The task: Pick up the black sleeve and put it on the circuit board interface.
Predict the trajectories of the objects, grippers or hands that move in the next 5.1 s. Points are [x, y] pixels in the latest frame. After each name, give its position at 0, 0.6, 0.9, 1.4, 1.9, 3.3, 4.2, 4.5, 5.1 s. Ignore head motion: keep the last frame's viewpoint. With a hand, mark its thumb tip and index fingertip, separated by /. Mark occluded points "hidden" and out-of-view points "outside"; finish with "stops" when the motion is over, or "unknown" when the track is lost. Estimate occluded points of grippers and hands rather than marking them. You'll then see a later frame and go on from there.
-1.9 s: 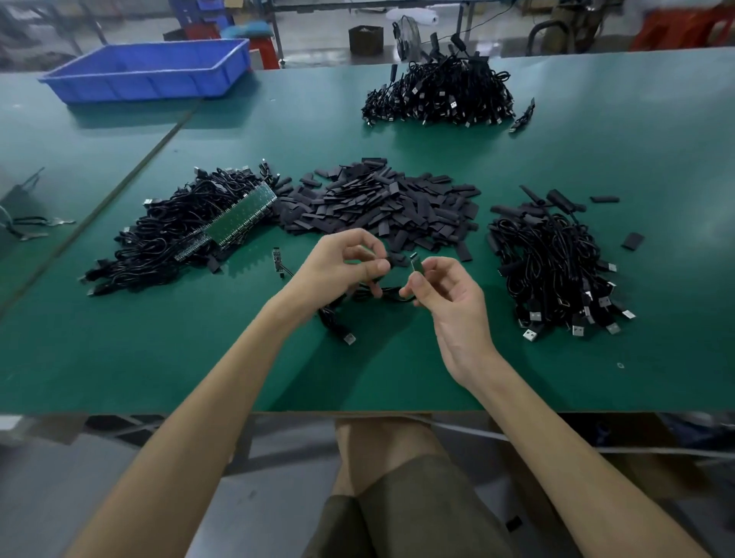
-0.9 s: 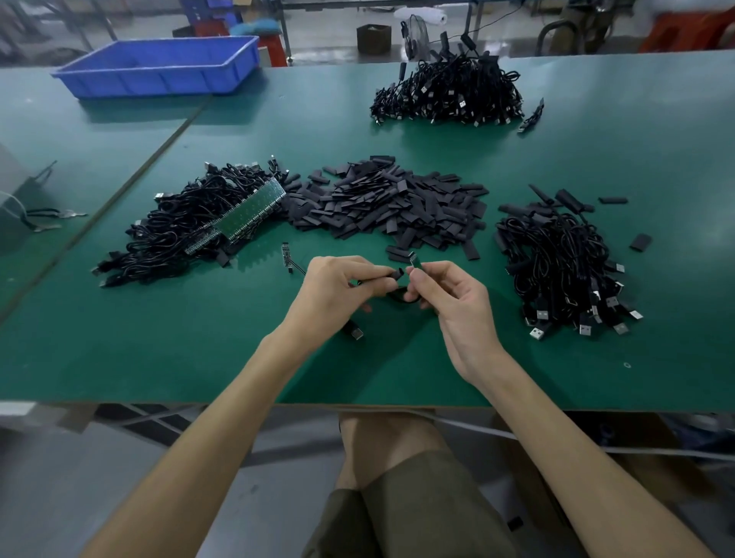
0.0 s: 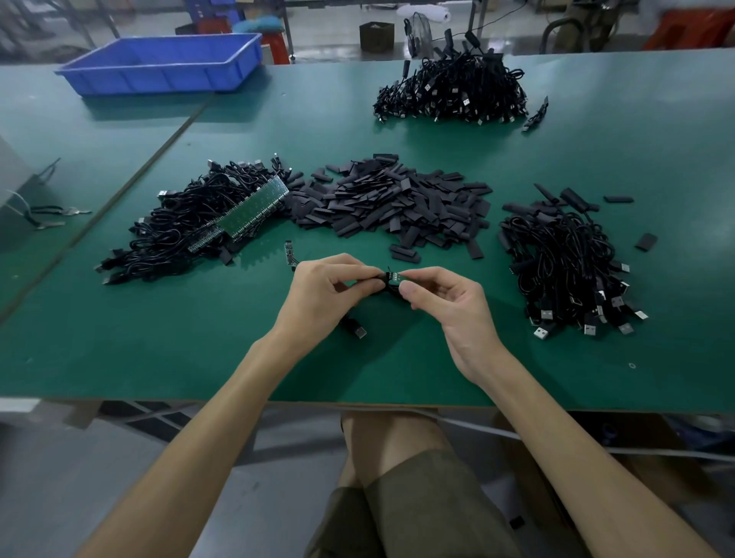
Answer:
black sleeve: [382, 277] [381, 284] [378, 290] [372, 297] [379, 295] [369, 300] [361, 300] stops
left hand: [377, 284]/[384, 274] [374, 285]/[377, 275] [356, 293]/[372, 279] [330, 291]/[368, 282] [362, 295]/[372, 285] [367, 308]/[377, 291] stops
right hand: [402, 289]/[401, 279] [392, 299]/[394, 296] [389, 304]/[389, 302] [384, 312]/[384, 313] [390, 304]/[390, 311] [398, 294]/[403, 294] [392, 301]/[399, 299] [393, 303]/[399, 299] [387, 308]/[396, 305]

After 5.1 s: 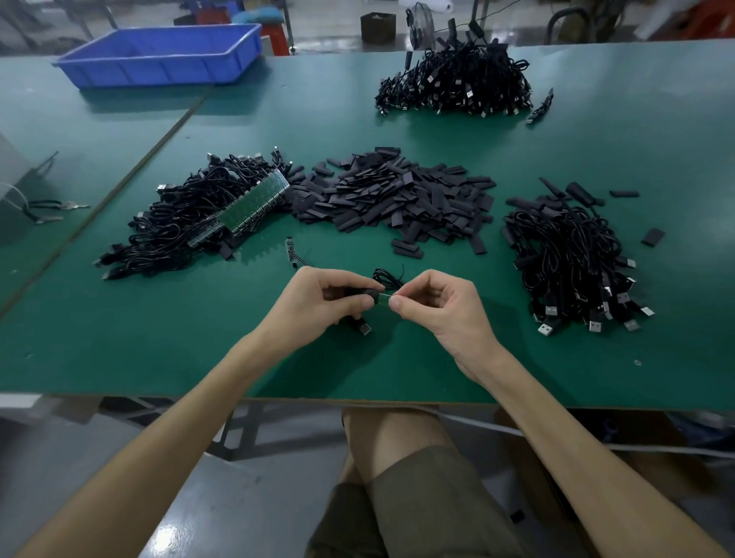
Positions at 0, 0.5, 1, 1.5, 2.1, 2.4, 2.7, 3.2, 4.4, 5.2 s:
black sleeve: [364, 295] [364, 299] [369, 300] [368, 295] [373, 302] [373, 305] [373, 307] [374, 310] [385, 310] [379, 304]
left hand: [369, 302]/[379, 289] [370, 307]/[383, 293] [366, 292]/[371, 300] [361, 293]/[370, 288] [363, 302]/[373, 296] [364, 305]/[371, 300] [364, 305]/[372, 300] [374, 312]/[383, 306] [379, 314]/[384, 314] [372, 301]/[383, 315]
right hand: [389, 303]/[398, 300] [388, 306]/[396, 303] [382, 313]/[392, 308] [386, 304]/[386, 299] [384, 311]/[386, 305] [384, 312]/[386, 307] [383, 312]/[383, 308] [380, 317]/[386, 312] [394, 306]/[393, 302] [393, 300]/[394, 296]

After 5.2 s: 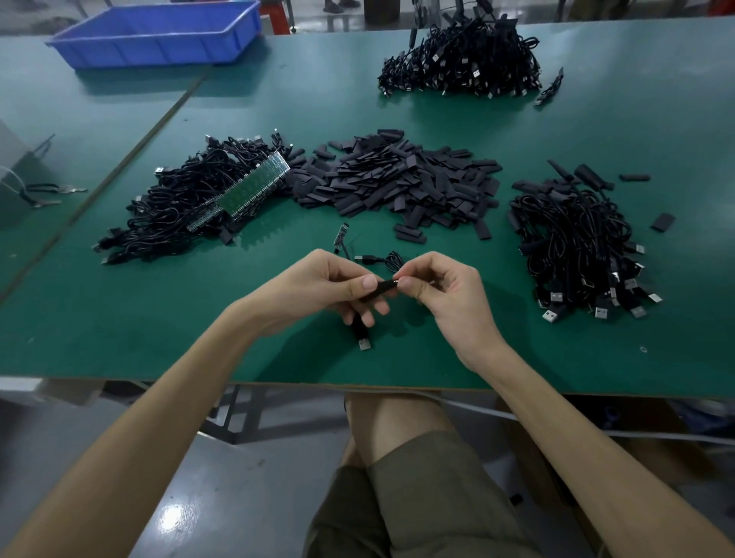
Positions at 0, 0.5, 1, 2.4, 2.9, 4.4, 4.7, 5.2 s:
black sleeve: [382, 288] [382, 275] [384, 267] hidden hidden hidden hidden hidden
black USB cable with small circuit board: [394, 263] [399, 276] [392, 286] [545, 238] [574, 255] hidden hidden hidden
black USB cable with small circuit board: [357, 327] [357, 327] [357, 327] [357, 327] [357, 327] [439, 312] stops
left hand: [375, 284]/[386, 299] [363, 278]/[388, 268] [368, 251]/[390, 263] [541, 223]/[531, 216] [577, 231]/[567, 241] [407, 211]/[403, 224] [408, 195]/[389, 217] [401, 225]/[393, 228]
right hand: [397, 283]/[398, 279] [401, 279]/[403, 278] [394, 286]/[399, 284] [429, 264]/[424, 238] [423, 267]/[421, 250] [443, 247]/[423, 257] [441, 247]/[430, 254] [432, 251]/[429, 238]

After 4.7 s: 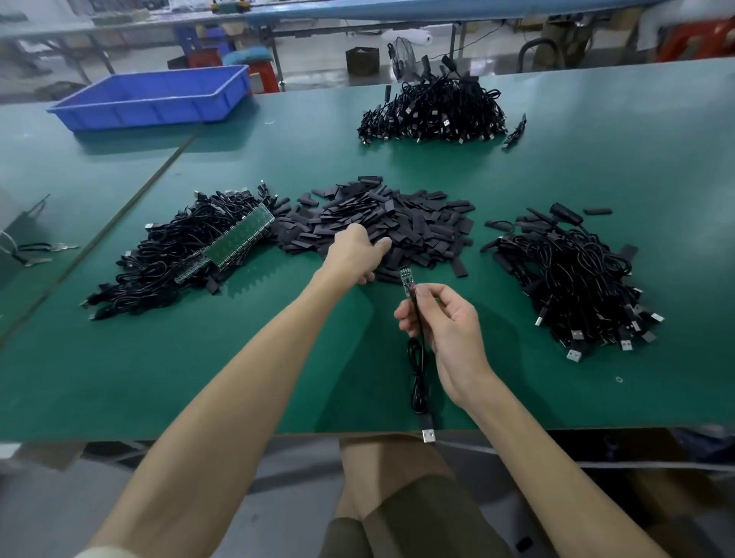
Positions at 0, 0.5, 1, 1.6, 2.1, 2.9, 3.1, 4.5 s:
black USB cable with small circuit board: [417, 354] [416, 358] [410, 368] [413, 371] [423, 372] [428, 382] [427, 381] [423, 374]
black sleeve: [377, 272] [372, 275] [375, 290] [376, 290] [371, 303] [379, 307] [382, 309] [374, 315]
left hand: [386, 238]/[370, 260] [380, 268]/[373, 271] [388, 305]/[390, 308] [380, 300]/[383, 302] [376, 307]/[372, 313] [371, 307]/[371, 302] [373, 312]/[378, 300] [364, 313]/[368, 321]
right hand: [418, 289]/[408, 296] [409, 294]/[406, 281] [395, 304]/[392, 289] [399, 302]/[403, 292] [403, 304]/[399, 300] [397, 310]/[395, 309] [395, 310]/[392, 310] [385, 319]/[379, 318]

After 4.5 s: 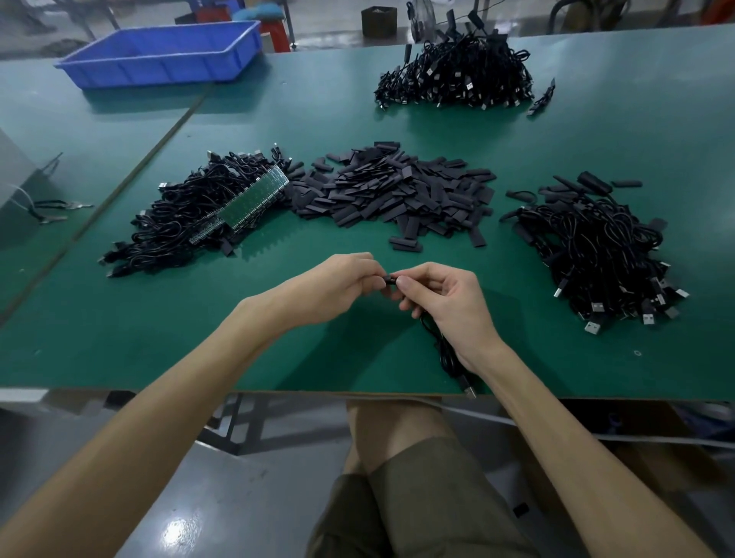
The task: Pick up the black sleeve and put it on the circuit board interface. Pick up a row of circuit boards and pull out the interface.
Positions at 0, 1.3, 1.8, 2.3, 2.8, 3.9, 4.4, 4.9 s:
black USB cable with small circuit board: [438, 336] [432, 332] [432, 331] [444, 324] [523, 235] [536, 267] stops
black sleeve: [389, 280] [381, 291] [383, 289] [412, 251] hidden hidden hidden hidden
left hand: [379, 278]/[382, 286] [367, 295]/[385, 286] [367, 285]/[381, 281] [443, 300]/[440, 313] [518, 210]/[511, 230] [488, 215]/[493, 211] [246, 209]/[241, 193] [253, 221]/[237, 195]
right hand: [400, 284]/[394, 282] [395, 297]/[402, 293] [395, 295]/[401, 291] [425, 260]/[425, 257] [427, 268]/[413, 284] [417, 273]/[403, 285] [409, 272]/[393, 283] [407, 273]/[392, 284]

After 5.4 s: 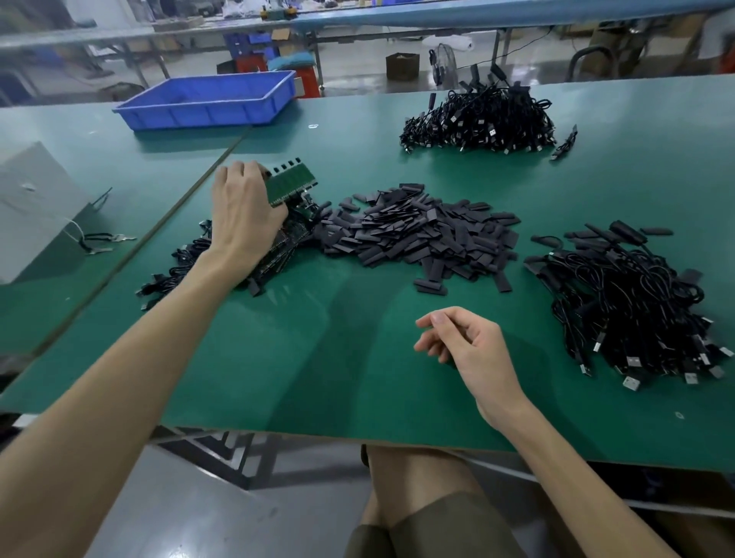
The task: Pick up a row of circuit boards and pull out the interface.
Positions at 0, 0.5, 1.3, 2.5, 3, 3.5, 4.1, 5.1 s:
row of green circuit boards with cables: [283, 184] [295, 133] [371, 265] [411, 283] [413, 300] [415, 300] [415, 300] [411, 307]
left hand: [274, 201]/[257, 177] [298, 158]/[277, 139] [373, 273]/[376, 259] [437, 289]/[417, 287] [439, 297]/[444, 283] [437, 305]/[445, 288] [442, 308]/[450, 287] [422, 318]/[436, 296]
right hand: [435, 316]/[420, 327] [437, 318]/[423, 327] [450, 303]/[434, 309] [448, 299]/[443, 292] [467, 291]/[443, 321] [457, 302]/[460, 323] [459, 301]/[462, 314] [461, 300]/[462, 317]

